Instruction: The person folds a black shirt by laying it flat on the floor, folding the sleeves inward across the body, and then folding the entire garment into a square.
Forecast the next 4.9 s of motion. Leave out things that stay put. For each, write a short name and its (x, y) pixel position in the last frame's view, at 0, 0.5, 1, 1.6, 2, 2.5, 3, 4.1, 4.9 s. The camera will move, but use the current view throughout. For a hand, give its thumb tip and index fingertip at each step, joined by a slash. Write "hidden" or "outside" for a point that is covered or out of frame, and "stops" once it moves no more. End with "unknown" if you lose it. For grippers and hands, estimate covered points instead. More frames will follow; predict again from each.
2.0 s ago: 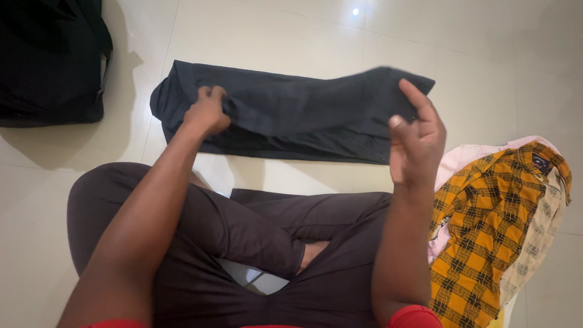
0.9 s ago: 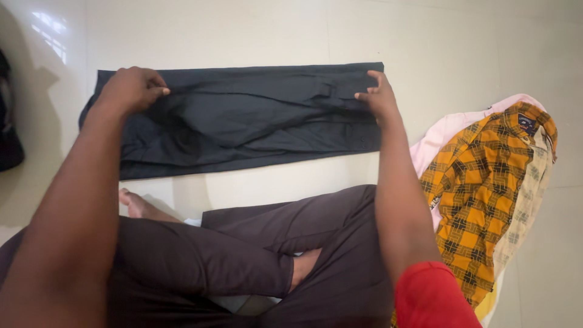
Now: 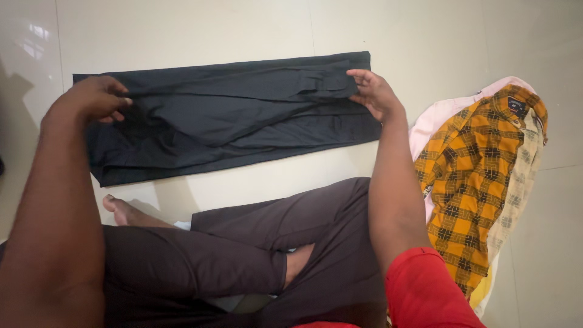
left hand: (126, 103)/(124, 96) (129, 99)/(121, 96) (137, 92)/(115, 79) (191, 103)/(159, 76) (153, 94)/(111, 75) (107, 85)/(88, 90) (158, 74)/(121, 54) (190, 98)/(156, 75) (183, 97)/(151, 71)
right hand: (356, 91)/(348, 76) (347, 77)/(355, 68) (359, 71)/(363, 64) (307, 87)/(321, 63) (308, 87)/(321, 62) (306, 88)/(319, 63) (259, 92)/(266, 59) (310, 76)/(322, 51) (350, 64)/(367, 50)

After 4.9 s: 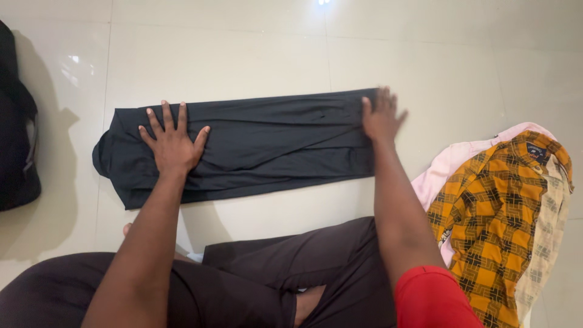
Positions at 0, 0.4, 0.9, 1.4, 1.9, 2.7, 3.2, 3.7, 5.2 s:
left hand: (208, 128)/(181, 104) (209, 126)/(182, 101) (182, 122)/(156, 104) (301, 147)/(285, 116) (203, 139)/(175, 116) (206, 136)/(179, 113) (319, 140)/(307, 108) (203, 138)/(178, 115) (219, 138)/(195, 111)
right hand: (365, 99)/(382, 86) (319, 124)/(329, 96) (319, 123)/(328, 95) (315, 123)/(323, 95) (301, 119)/(318, 91) (325, 137)/(334, 108) (326, 138)/(335, 109) (326, 142)/(336, 113) (359, 109)/(361, 102)

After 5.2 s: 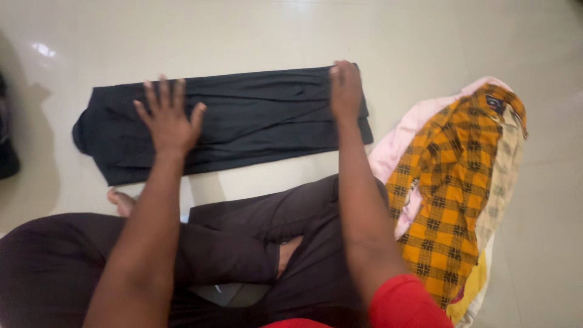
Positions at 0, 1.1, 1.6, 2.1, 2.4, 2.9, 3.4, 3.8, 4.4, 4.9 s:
black collared shirt: (225, 121) (219, 116) (226, 117) (226, 115) (228, 115) (196, 119) stops
left hand: (202, 106)/(176, 80) (223, 117)/(201, 92) (224, 117)/(202, 94) (225, 117)/(203, 93) (230, 113)/(205, 87) (215, 90)/(251, 85) (219, 101)/(234, 99) (222, 103)/(239, 103) (227, 104)/(243, 106) (230, 106)/(245, 107)
right hand: (335, 72)/(338, 67) (342, 105)/(358, 97) (358, 80)/(365, 93) (343, 92)/(358, 89) (352, 88)/(356, 78) (263, 90)/(262, 81) (295, 86)/(301, 77) (262, 108)/(267, 82) (267, 95)/(275, 72) (260, 107)/(266, 82)

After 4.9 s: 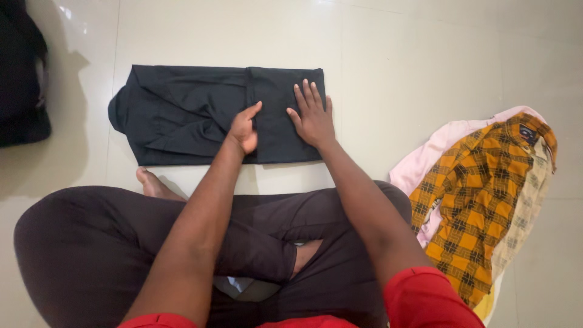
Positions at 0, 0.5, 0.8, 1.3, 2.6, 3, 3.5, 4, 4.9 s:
black collared shirt: (221, 115) (230, 125) (230, 126) (230, 120) (234, 119) (244, 124) (250, 125) (245, 124) (239, 121)
left hand: (260, 103)/(274, 106) (271, 120)/(253, 110) (268, 118)/(261, 103) (268, 118)/(264, 108) (268, 123)/(263, 121) (280, 132)/(274, 130) (266, 116)/(268, 126) (275, 110)/(265, 112) (279, 117)/(268, 97)
right hand: (289, 108)/(299, 84) (304, 132)/(308, 118) (324, 126)/(328, 120) (306, 105)/(321, 85) (301, 153)/(312, 144) (317, 129)/(324, 125) (284, 125)/(283, 114) (290, 124)/(287, 121) (312, 92)/(319, 80)

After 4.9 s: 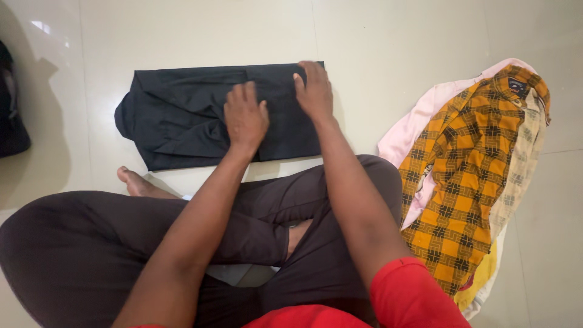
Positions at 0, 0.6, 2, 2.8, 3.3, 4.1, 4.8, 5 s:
black collared shirt: (226, 114) (228, 113) (232, 121) (235, 128) (241, 130) (255, 122) (222, 120) (225, 116)
left hand: (264, 106)/(251, 86) (276, 105)/(257, 78) (265, 115)/(252, 115) (254, 116)/(246, 100) (272, 134)/(250, 103) (249, 106)/(241, 92) (179, 109)/(205, 101) (201, 110)/(204, 113)
right hand: (295, 78)/(301, 65) (307, 80)/(320, 65) (308, 107)/(318, 86) (322, 94)/(345, 62) (340, 110)/(351, 104) (339, 94)/(343, 95) (264, 98)/(268, 90) (257, 105)/(268, 84)

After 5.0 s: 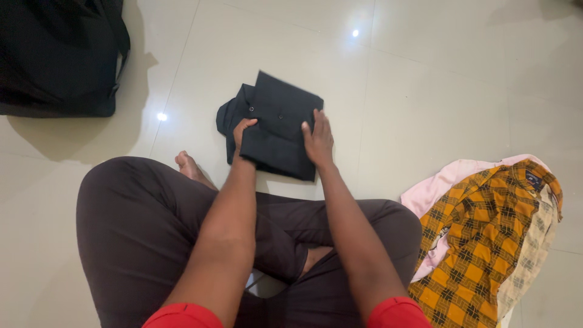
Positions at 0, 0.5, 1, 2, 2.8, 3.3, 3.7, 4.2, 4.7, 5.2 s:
black collared shirt: (273, 126) (268, 118) (266, 120) (264, 124) (297, 131) (296, 140) (299, 139) (299, 134) (300, 144) (300, 145)
left hand: (253, 116)/(254, 119) (245, 103)/(251, 106) (238, 109)/(248, 110) (241, 113)/(237, 99) (250, 81)/(249, 98) (270, 100)/(258, 97) (262, 99)/(256, 105) (265, 135)/(254, 131) (272, 157)/(253, 150) (267, 167)/(253, 161)
right hand: (305, 122)/(318, 108) (293, 125)/(304, 108) (298, 117)/(307, 100) (291, 108)/(294, 106) (301, 155)/(302, 145) (333, 142)/(348, 142) (342, 114)/(344, 120) (329, 157)/(334, 148) (330, 166)/(347, 156) (330, 169)/(344, 154)

